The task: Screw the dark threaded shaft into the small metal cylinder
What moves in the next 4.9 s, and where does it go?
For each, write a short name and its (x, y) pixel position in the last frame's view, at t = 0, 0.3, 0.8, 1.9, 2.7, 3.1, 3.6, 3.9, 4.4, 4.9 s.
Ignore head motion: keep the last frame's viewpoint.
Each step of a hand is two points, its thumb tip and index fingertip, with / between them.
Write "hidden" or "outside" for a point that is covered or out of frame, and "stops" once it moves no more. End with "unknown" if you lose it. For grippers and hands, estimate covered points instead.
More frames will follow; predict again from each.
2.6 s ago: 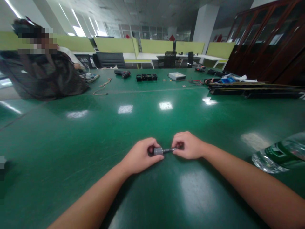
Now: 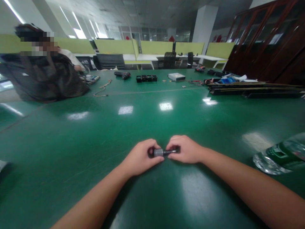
right hand: (170, 157)/(168, 154) (170, 157)/(169, 154) (171, 157)/(170, 153) (174, 155)/(173, 153) (179, 151)/(178, 150) (177, 154)/(167, 147) (172, 155)/(168, 153) stops

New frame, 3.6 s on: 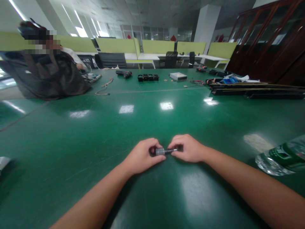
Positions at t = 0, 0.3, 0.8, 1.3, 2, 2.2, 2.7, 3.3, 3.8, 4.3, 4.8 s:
right hand: (173, 154)/(169, 152) (171, 155)/(166, 153) (170, 155)/(164, 153) (172, 155)/(167, 153) (172, 155)/(170, 153) (172, 154)/(170, 153) (174, 154)/(174, 153) (178, 152)/(177, 151) (178, 152)/(179, 151) (174, 155)/(168, 147) (170, 156)/(167, 152)

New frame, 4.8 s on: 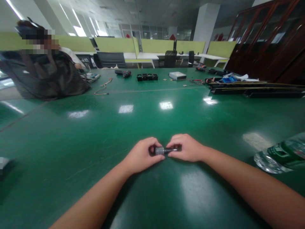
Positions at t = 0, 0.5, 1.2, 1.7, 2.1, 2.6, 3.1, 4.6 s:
right hand: (170, 156)/(167, 151) (170, 155)/(166, 152) (171, 154)/(167, 152) (173, 154)/(168, 152) (173, 155)/(170, 152) (175, 154)/(174, 152) (178, 150)/(177, 149) (173, 155)/(168, 150)

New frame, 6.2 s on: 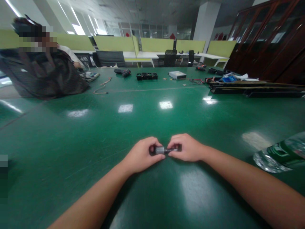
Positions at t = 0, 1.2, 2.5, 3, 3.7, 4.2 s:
right hand: (171, 155)/(168, 152) (176, 153)/(176, 152) (175, 153)/(168, 145) (169, 153)/(166, 151) (171, 154)/(168, 151) (173, 154)/(171, 152)

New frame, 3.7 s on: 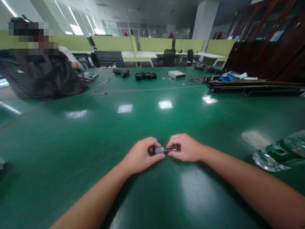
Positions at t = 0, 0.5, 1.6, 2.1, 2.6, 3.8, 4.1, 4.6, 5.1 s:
right hand: (171, 154)/(167, 152) (173, 154)/(170, 152) (177, 153)/(175, 151) (181, 151)/(179, 150) (180, 152)/(177, 151) (168, 154)/(166, 151) (167, 154)/(165, 152) (169, 154)/(166, 152) (170, 154)/(167, 152)

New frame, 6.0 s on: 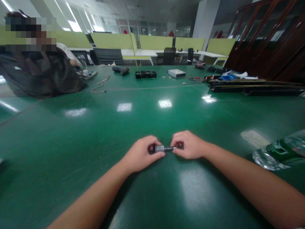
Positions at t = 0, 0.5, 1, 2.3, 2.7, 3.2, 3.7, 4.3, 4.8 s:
right hand: (175, 151)/(173, 151) (180, 149)/(177, 149) (179, 149)/(177, 150) (170, 151)/(167, 149) (169, 152)/(165, 150) (168, 152)/(166, 151) (169, 153)/(167, 151) (170, 152)/(168, 151) (172, 151)/(169, 150)

